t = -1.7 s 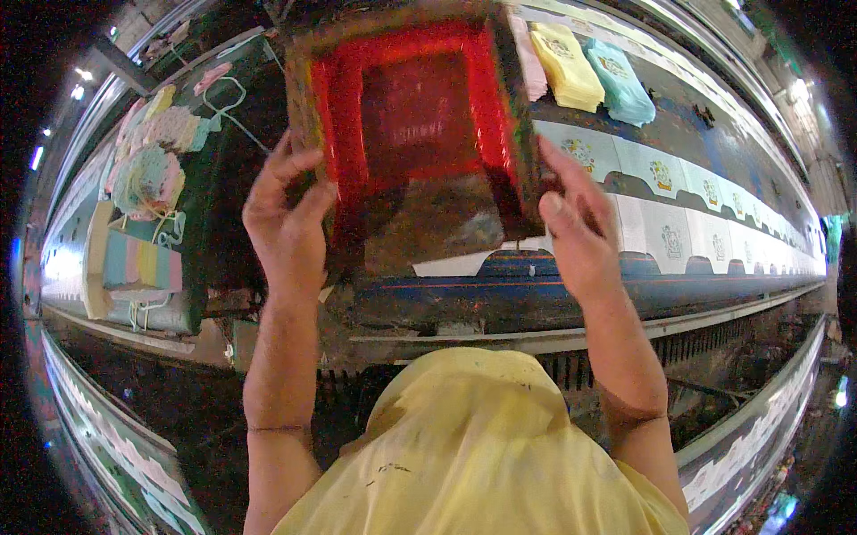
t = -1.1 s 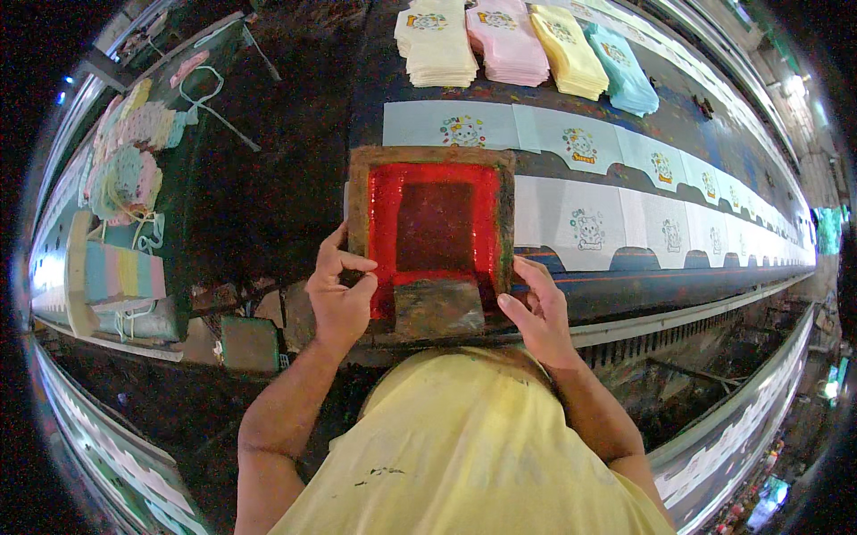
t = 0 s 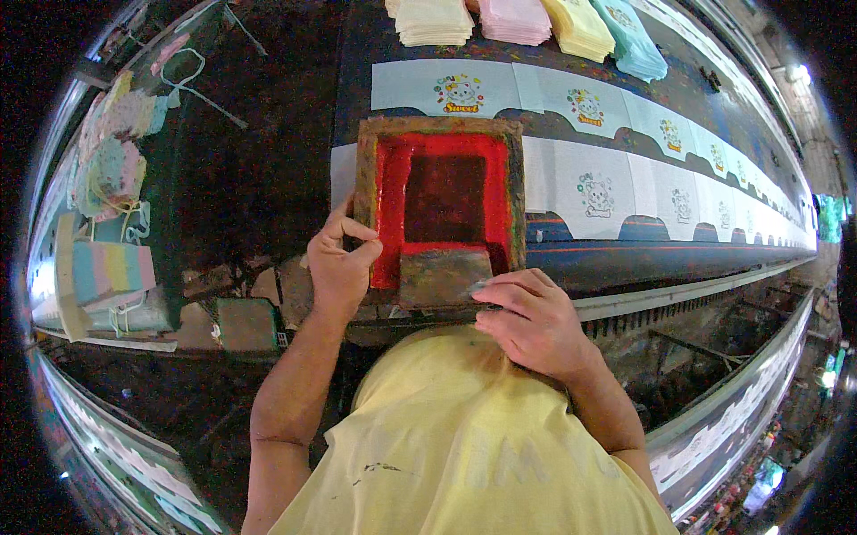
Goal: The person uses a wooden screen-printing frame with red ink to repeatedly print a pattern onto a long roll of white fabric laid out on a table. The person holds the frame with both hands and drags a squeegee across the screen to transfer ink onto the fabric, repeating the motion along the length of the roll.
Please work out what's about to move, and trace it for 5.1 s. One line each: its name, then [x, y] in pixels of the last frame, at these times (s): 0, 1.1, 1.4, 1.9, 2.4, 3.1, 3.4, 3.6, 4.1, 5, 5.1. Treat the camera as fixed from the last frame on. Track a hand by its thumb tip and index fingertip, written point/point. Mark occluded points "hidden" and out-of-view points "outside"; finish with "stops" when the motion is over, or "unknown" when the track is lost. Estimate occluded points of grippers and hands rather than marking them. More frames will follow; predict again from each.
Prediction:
wooden screen-printing frame with red ink: [441, 214] [441, 210] [442, 213] [441, 213] [439, 212] [456, 205] [563, 211] [593, 212] [589, 212] [560, 205] [560, 206]
wooden squeegee: [445, 277] [445, 161] [442, 160] [446, 244] [438, 229] [460, 280] [568, 271] [598, 267] [592, 263] [604, 268] [605, 267]
left hand: [376, 245]/[372, 238] [377, 248]/[376, 242] [377, 252]/[376, 246] [374, 252]/[374, 246] [374, 250]/[372, 242] [371, 243]/[368, 238] [497, 234]/[501, 232] [534, 229]/[540, 226] [517, 228]/[517, 220] [512, 224]/[508, 211] [511, 218]/[506, 204]
right hand: [486, 328]/[483, 317] [472, 167]/[453, 149] [467, 173]/[443, 152] [482, 245]/[450, 228] [456, 246]/[430, 221] [526, 300]/[534, 266] [604, 299]/[615, 272] [629, 297]/[640, 272] [633, 295]/[643, 271] [606, 291]/[600, 269] [609, 287]/[602, 268]

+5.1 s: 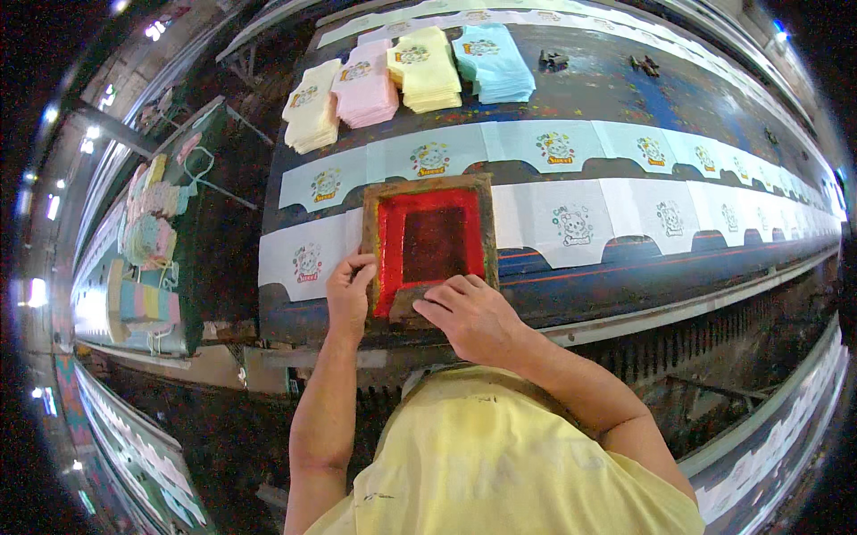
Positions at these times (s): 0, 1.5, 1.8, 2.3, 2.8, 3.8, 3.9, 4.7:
wooden screen-printing frame with red ink: [430, 253] [432, 252] [434, 252] [433, 251] [499, 239] [564, 242] stops
wooden squeegee: [428, 304] [434, 218] [432, 238] [429, 307] [510, 298] [585, 289] [584, 289] [578, 232]
left hand: [374, 271]/[371, 260] [368, 215]/[375, 193] [370, 216]/[376, 194] [384, 280]/[381, 253] [443, 277]/[447, 263] [519, 270]/[519, 263] [519, 269]/[519, 262] [508, 254]/[507, 237]
right hand: [442, 323]/[420, 304] [455, 225]/[430, 209] [450, 252]/[425, 231] [440, 338]/[425, 309] [558, 314]/[563, 286] [613, 319]/[616, 297] [608, 319]/[610, 297] [596, 234]/[578, 223]

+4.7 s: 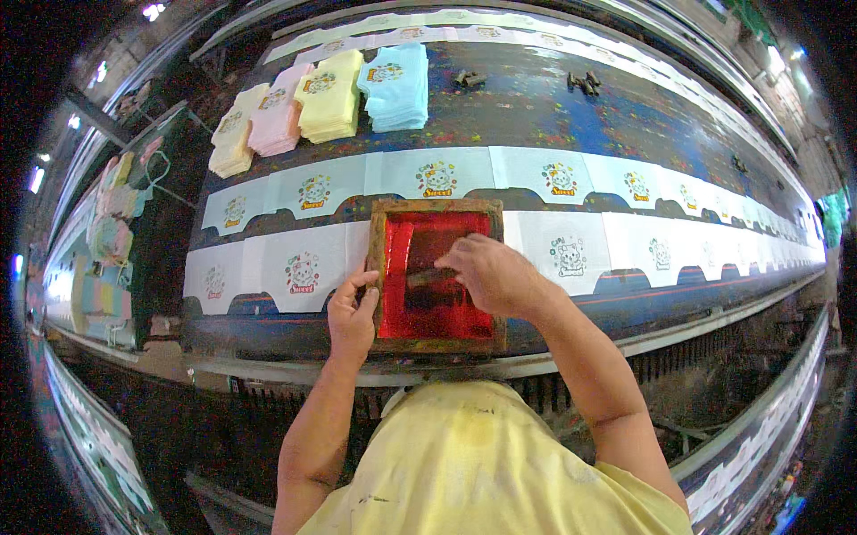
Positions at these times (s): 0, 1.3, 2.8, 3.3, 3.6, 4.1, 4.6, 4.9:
wooden screen-printing frame with red ink: [437, 277] [440, 278] [565, 269] [561, 268] [560, 272] [549, 269] stops
wooden squeegee: [441, 276] [437, 280] [576, 317] [576, 310] [574, 316] [568, 251] [573, 282] [575, 289]
left hand: [377, 293]/[376, 275] [380, 292]/[378, 270] [506, 295]/[507, 283] [515, 294]/[517, 290] [512, 294]/[513, 290] [502, 296]/[503, 284] [501, 295]/[503, 287] [505, 295]/[509, 289]
right hand: [462, 278]/[442, 266] [453, 295]/[430, 271] [600, 343]/[607, 323] [595, 330]/[586, 306] [593, 333]/[580, 308] [587, 255]/[573, 240] [583, 297]/[569, 279] [597, 287]/[577, 275]

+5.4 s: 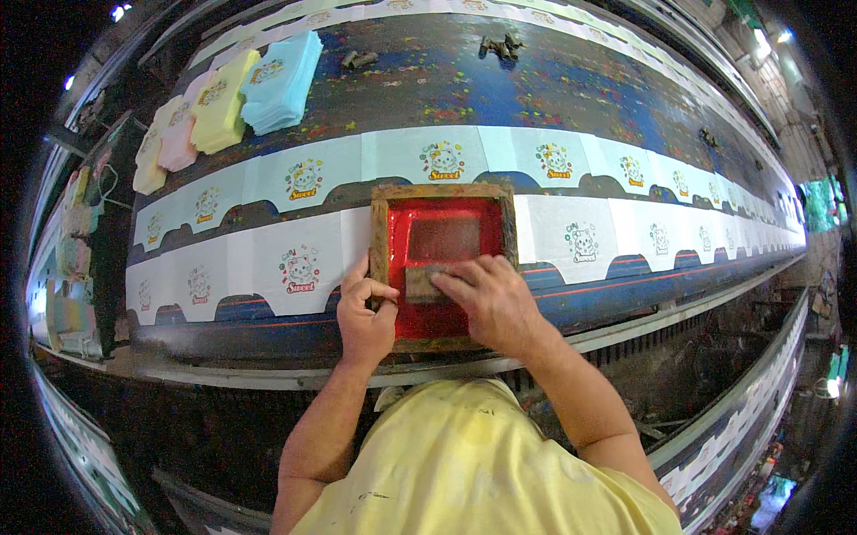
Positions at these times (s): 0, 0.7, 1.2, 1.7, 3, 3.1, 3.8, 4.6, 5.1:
wooden screen-printing frame with red ink: [443, 269] [470, 263] [575, 254] [580, 256] [562, 257] [562, 258] [568, 252] [580, 255] [644, 249]
wooden squeegee: [441, 284] [472, 327] [575, 306] [594, 306] [582, 230] [581, 237] [585, 207] [594, 307] [645, 293]
left hand: [387, 299]/[390, 297] [404, 293]/[405, 296] [515, 280]/[517, 276] [519, 277]/[520, 275] [516, 267]/[515, 252] [516, 269]/[514, 253] [522, 266]/[520, 247] [520, 279]/[529, 258] [600, 269]/[608, 257]
right hand: [465, 302]/[440, 274] [534, 330]/[540, 308] [617, 323]/[625, 302] [618, 321]/[625, 305] [596, 242]/[585, 220] [596, 255]/[584, 235] [603, 221]/[589, 201] [616, 321]/[620, 298] [668, 308]/[677, 287]

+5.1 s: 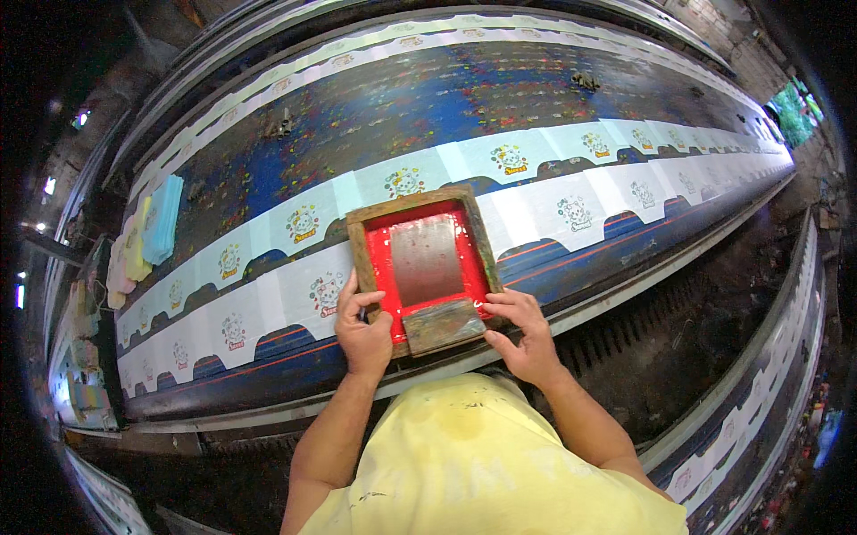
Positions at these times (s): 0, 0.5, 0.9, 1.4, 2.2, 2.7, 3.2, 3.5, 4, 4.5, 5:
wooden screen-printing frame with red ink: [424, 273] [456, 262] [456, 264] [461, 262] [446, 268] [453, 265] [458, 264] [458, 259] [562, 227] stops
wooden squeegee: [443, 325] [469, 315] [474, 314] [464, 263] [480, 307] [456, 234] [478, 308] [482, 308] [581, 272] [589, 269] [599, 261]
left hand: [382, 310]/[380, 297] [409, 303]/[406, 288] [412, 301]/[412, 289] [409, 289]/[404, 273] [394, 298]/[379, 277] [403, 294]/[390, 273] [410, 293]/[400, 271] [410, 299]/[405, 276] [517, 264]/[516, 249] [528, 263]/[525, 248] [533, 253]/[532, 244]
right hand: [486, 335]/[486, 306] [523, 327]/[521, 299] [497, 337]/[486, 315] [483, 259]/[466, 249] [494, 312]/[476, 301] [480, 249]/[449, 235] [498, 326]/[474, 309] [522, 314]/[517, 289] [615, 275]/[617, 252] [628, 273]/[628, 253] [611, 277]/[600, 260]

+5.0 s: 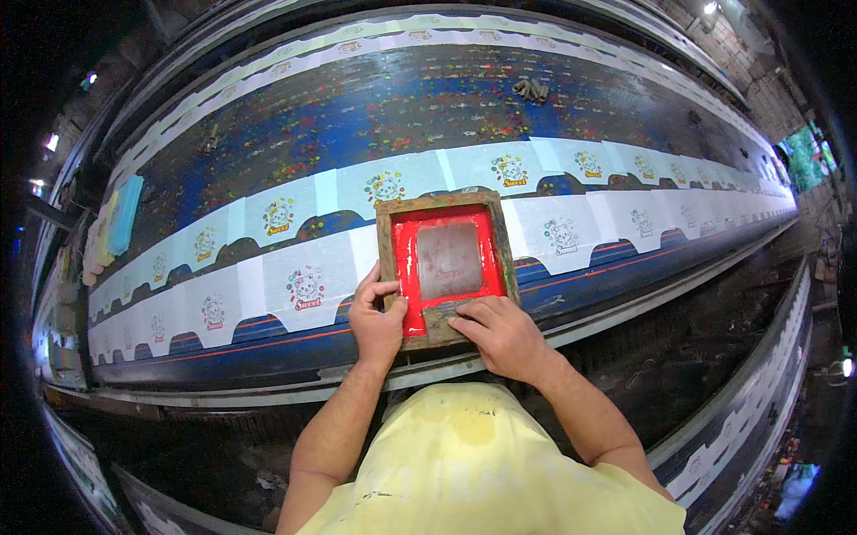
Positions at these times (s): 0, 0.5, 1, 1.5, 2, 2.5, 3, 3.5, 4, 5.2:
wooden screen-printing frame with red ink: [446, 269] [445, 269] [434, 272] [439, 271] [446, 271] [445, 270] [531, 252] [561, 248] [565, 249] [542, 256]
wooden squeegee: [459, 320] [446, 232] [455, 299] [449, 239] [453, 297] [455, 326] [543, 306] [568, 296] [584, 291] [554, 216]
left hand: [397, 296]/[397, 286] [390, 289]/[381, 265] [378, 294]/[362, 269] [385, 292]/[370, 267] [392, 292]/[383, 268] [395, 304]/[392, 277] [481, 288]/[487, 273] [512, 280]/[515, 268] [514, 278]/[516, 270] [505, 291]/[506, 281]
right hand: [475, 339]/[457, 320] [461, 234]/[443, 220] [464, 316]/[449, 299] [465, 251]/[440, 239] [467, 311]/[447, 294] [483, 340]/[476, 316] [580, 309]/[584, 287] [607, 307]/[611, 284] [606, 307]/[609, 287] [570, 223]/[557, 210]

